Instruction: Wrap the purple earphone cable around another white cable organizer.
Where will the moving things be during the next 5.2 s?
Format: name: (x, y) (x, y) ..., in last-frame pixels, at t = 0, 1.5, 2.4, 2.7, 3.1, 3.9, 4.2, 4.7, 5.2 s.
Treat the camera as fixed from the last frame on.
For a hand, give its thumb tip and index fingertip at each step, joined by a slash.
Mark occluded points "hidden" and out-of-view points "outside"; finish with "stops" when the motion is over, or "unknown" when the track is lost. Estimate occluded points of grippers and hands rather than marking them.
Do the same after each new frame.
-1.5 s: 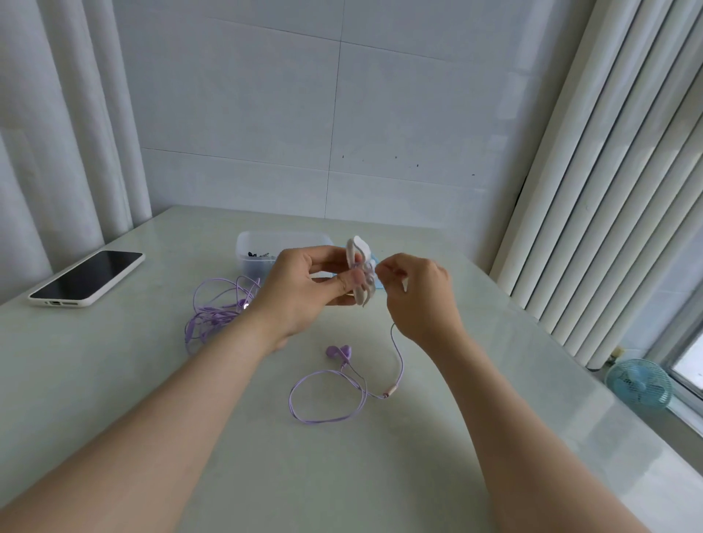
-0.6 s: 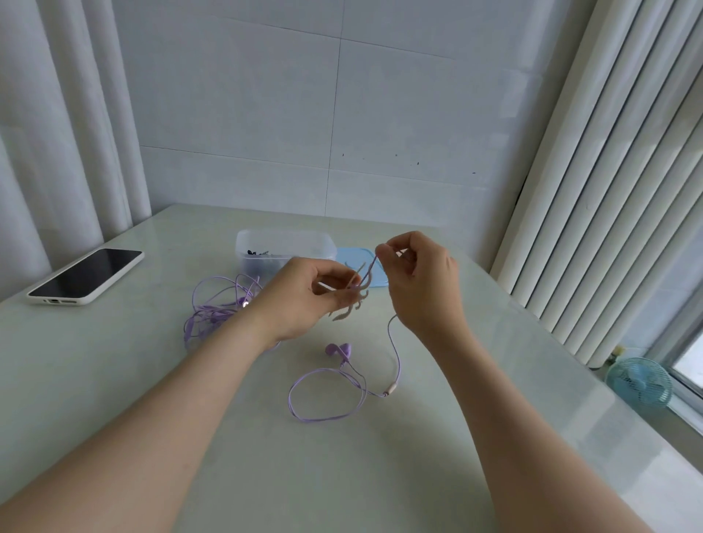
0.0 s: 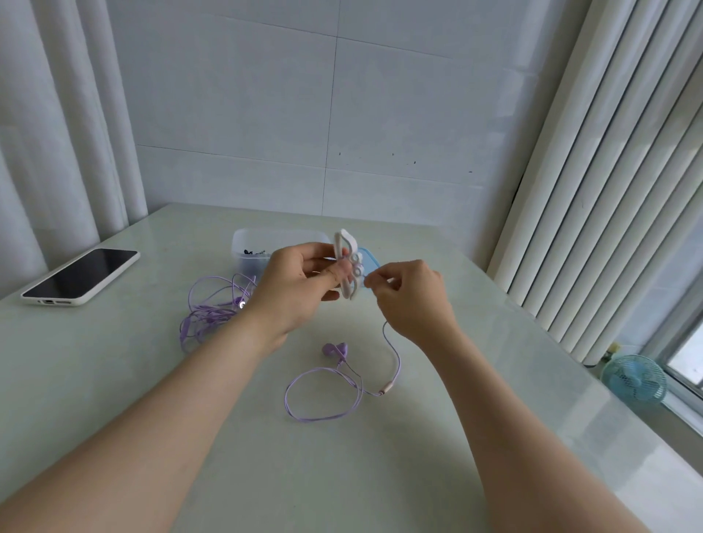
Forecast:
white cable organizer: (348, 264) (332, 246) (350, 286) (330, 265) (285, 233) (363, 291) (327, 251) (318, 273) (350, 301)
purple earphones: (365, 377) (364, 375) (362, 373) (365, 373) (387, 348) (394, 350) (390, 353) stops
left hand: (347, 262)/(349, 256) (325, 242)/(332, 242) (363, 273)/(357, 274) (335, 266)/(335, 265) (275, 232)/(280, 239) (359, 282)/(366, 285) (322, 240)/(325, 251) (326, 256)/(316, 263) (359, 301)/(362, 291)
right hand: (377, 277)/(367, 285) (357, 291)/(349, 306) (373, 253)/(363, 273) (382, 274)/(373, 273) (374, 264)/(375, 282) (441, 293)/(426, 286) (397, 306)/(377, 312) (362, 269)/(350, 284) (375, 253)/(371, 270)

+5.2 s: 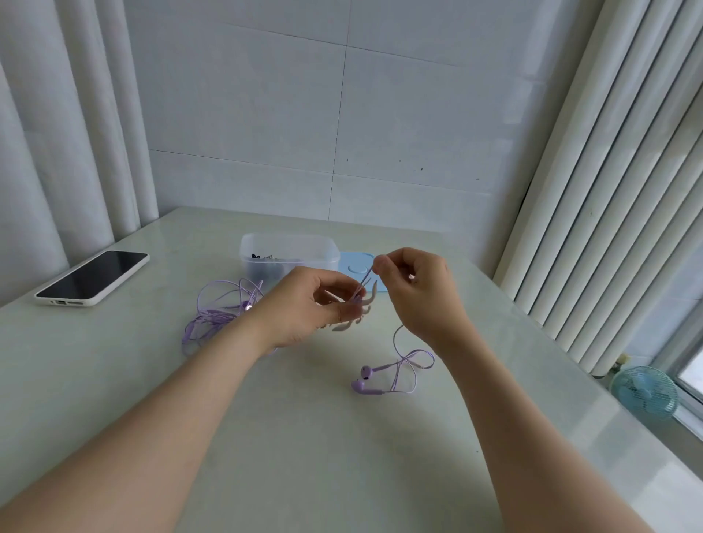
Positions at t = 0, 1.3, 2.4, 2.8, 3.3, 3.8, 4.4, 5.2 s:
white cable organizer: (356, 307) (368, 280) (355, 305) (338, 252) (259, 226) (304, 240) (312, 254) (354, 305)
purple earphones: (400, 363) (397, 371) (365, 288) (346, 262) (323, 291) (336, 310) (322, 272) (364, 293)
left hand: (366, 307)/(368, 297) (365, 280)/(365, 275) (359, 309)/(359, 299) (331, 254)/(339, 253) (259, 227)/(256, 233) (297, 231)/(300, 235) (316, 245)/(310, 247) (359, 300)/(362, 304)
right hand: (382, 260)/(378, 276) (393, 279)/(379, 289) (384, 268)/(378, 271) (375, 285)/(363, 299) (380, 288)/(365, 284) (367, 296)/(355, 261) (341, 279)/(339, 297) (386, 269)/(376, 261)

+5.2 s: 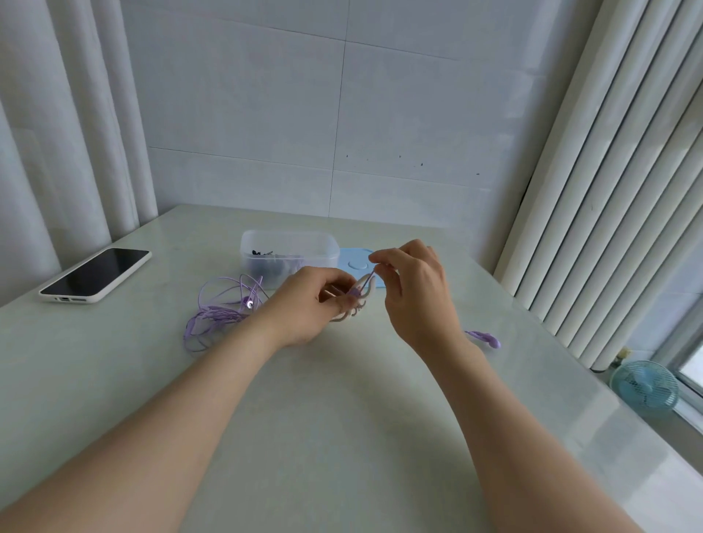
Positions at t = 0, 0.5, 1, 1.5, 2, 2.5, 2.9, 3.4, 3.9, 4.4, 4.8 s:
white cable organizer: (354, 300) (345, 265) (329, 264) (356, 288) (362, 300) (318, 251) (282, 248) (302, 243) (311, 238) (314, 234) (323, 236)
purple earphones: (364, 288) (348, 275) (333, 274) (367, 285) (369, 290) (352, 254) (338, 278) (345, 290) (337, 251) (345, 261) (345, 256)
left hand: (358, 295)/(362, 300) (339, 258)/(345, 267) (330, 248)/(330, 267) (361, 272)/(357, 275) (363, 292)/(372, 296) (320, 254)/(333, 244) (287, 247)/(289, 242) (303, 241)/(311, 239) (306, 232)/(326, 231) (308, 230)/(328, 231) (316, 233)/(334, 233)
right hand: (386, 265)/(375, 256) (370, 288)/(362, 314) (350, 299)/(334, 318) (381, 256)/(373, 277) (377, 255)/(398, 278) (382, 258)/(397, 285) (370, 279)/(385, 299) (371, 279)/(364, 261) (357, 266)/(356, 283) (374, 261)/(364, 273) (361, 260)/(356, 276)

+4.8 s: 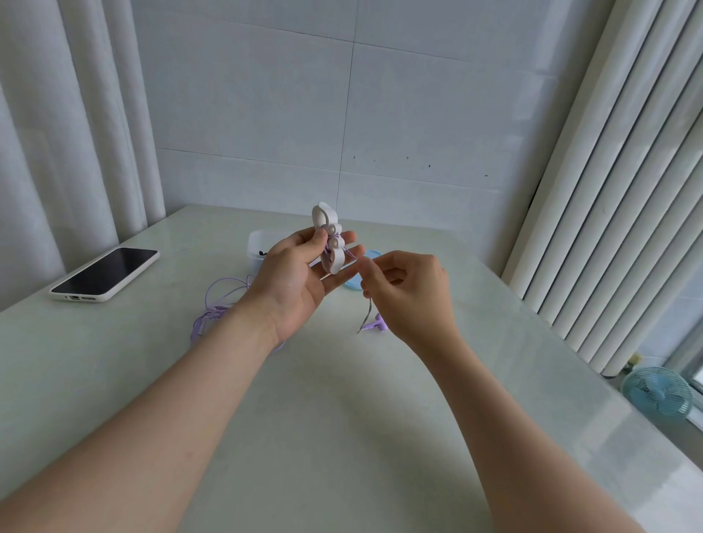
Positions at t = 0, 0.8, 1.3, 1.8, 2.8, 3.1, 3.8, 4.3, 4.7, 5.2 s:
white cable organizer: (330, 237) (329, 241) (354, 258) (310, 231) (297, 226) (336, 241) (338, 233) (322, 240) (352, 271) (374, 294)
purple earphones: (351, 257) (351, 262) (364, 269) (346, 274) (343, 273) (342, 249) (351, 248) (334, 263) (364, 263) (376, 286)
left hand: (323, 234)/(341, 234) (322, 236)/(343, 239) (349, 251)/(366, 255) (305, 237)/(318, 239) (286, 233)/(301, 237) (328, 239)/(346, 242) (335, 220)/(353, 223) (325, 225)/(324, 235) (364, 263)/(354, 266) (373, 299)/(382, 285)
right hand: (368, 262)/(363, 278) (368, 275)/(376, 292) (392, 300)/(385, 274) (375, 267)/(375, 253) (410, 297)/(395, 279) (364, 293)/(361, 252) (368, 256)/(362, 296) (347, 283)/(335, 314) (393, 250)/(379, 267) (405, 255)/(398, 268)

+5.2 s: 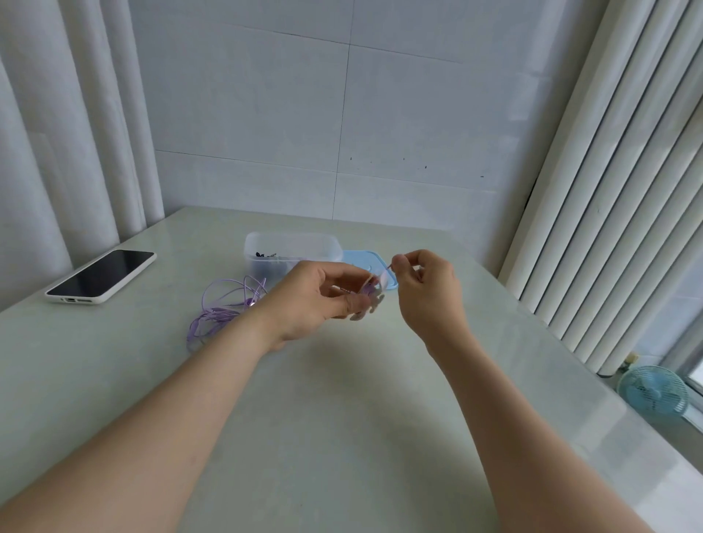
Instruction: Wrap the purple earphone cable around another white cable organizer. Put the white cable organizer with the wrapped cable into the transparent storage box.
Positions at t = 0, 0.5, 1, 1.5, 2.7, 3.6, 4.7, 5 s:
white cable organizer: (370, 295) (338, 264) (339, 282) (343, 290) (365, 284) (342, 247) (321, 267) (315, 272)
purple earphones: (372, 287) (341, 276) (349, 293) (350, 293) (369, 284) (343, 253) (319, 271) (313, 276)
left hand: (369, 300)/(378, 285) (338, 251)/(333, 258) (349, 273)/(342, 278) (356, 275)/(347, 289) (353, 279)/(371, 283) (259, 264)/(264, 260) (254, 251)/(233, 245) (239, 246)/(239, 244)
right hand: (401, 256)/(394, 268) (349, 308)/(338, 327) (371, 278)/(367, 289) (367, 265)/(367, 275) (397, 261)/(380, 260) (334, 250)/(346, 238) (304, 252)/(305, 247) (268, 315)/(275, 314)

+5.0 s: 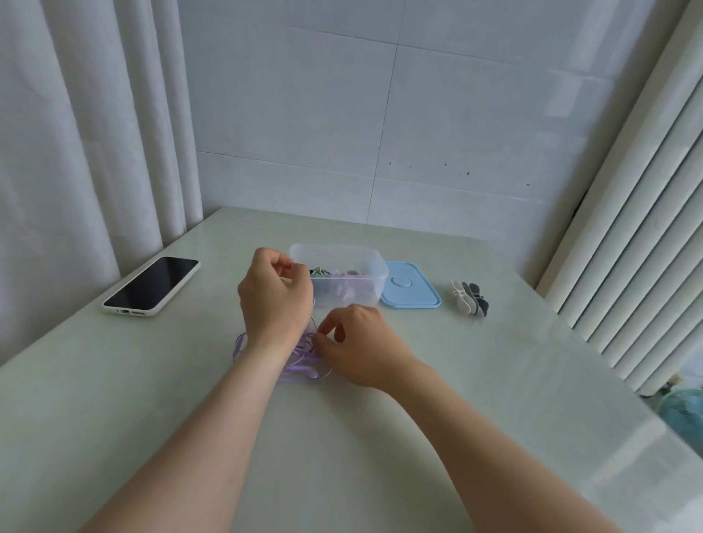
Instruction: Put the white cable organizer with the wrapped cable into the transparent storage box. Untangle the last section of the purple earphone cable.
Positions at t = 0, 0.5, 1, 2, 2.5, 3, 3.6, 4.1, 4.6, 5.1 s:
tangled purple earphones: (299, 356) (359, 347) (404, 358) (392, 339) (380, 356) (368, 357) (366, 362) (366, 361) (367, 361) (405, 361)
left hand: (290, 266)/(290, 264) (311, 293)/(350, 287) (385, 325)/(365, 314) (353, 302)/(350, 310) (361, 305)/(362, 314) (313, 319)/(336, 319) (331, 315)/(311, 336) (314, 322)/(331, 334) (308, 324)/(343, 337) (371, 300)/(375, 305)
right hand: (316, 338)/(321, 335) (400, 302)/(394, 311) (475, 266)/(462, 265) (461, 354)/(462, 342) (392, 332)/(382, 331) (394, 343)/(390, 342) (380, 345)/(384, 351) (382, 345)/(384, 346) (381, 343)/(380, 345) (411, 287)/(416, 272)

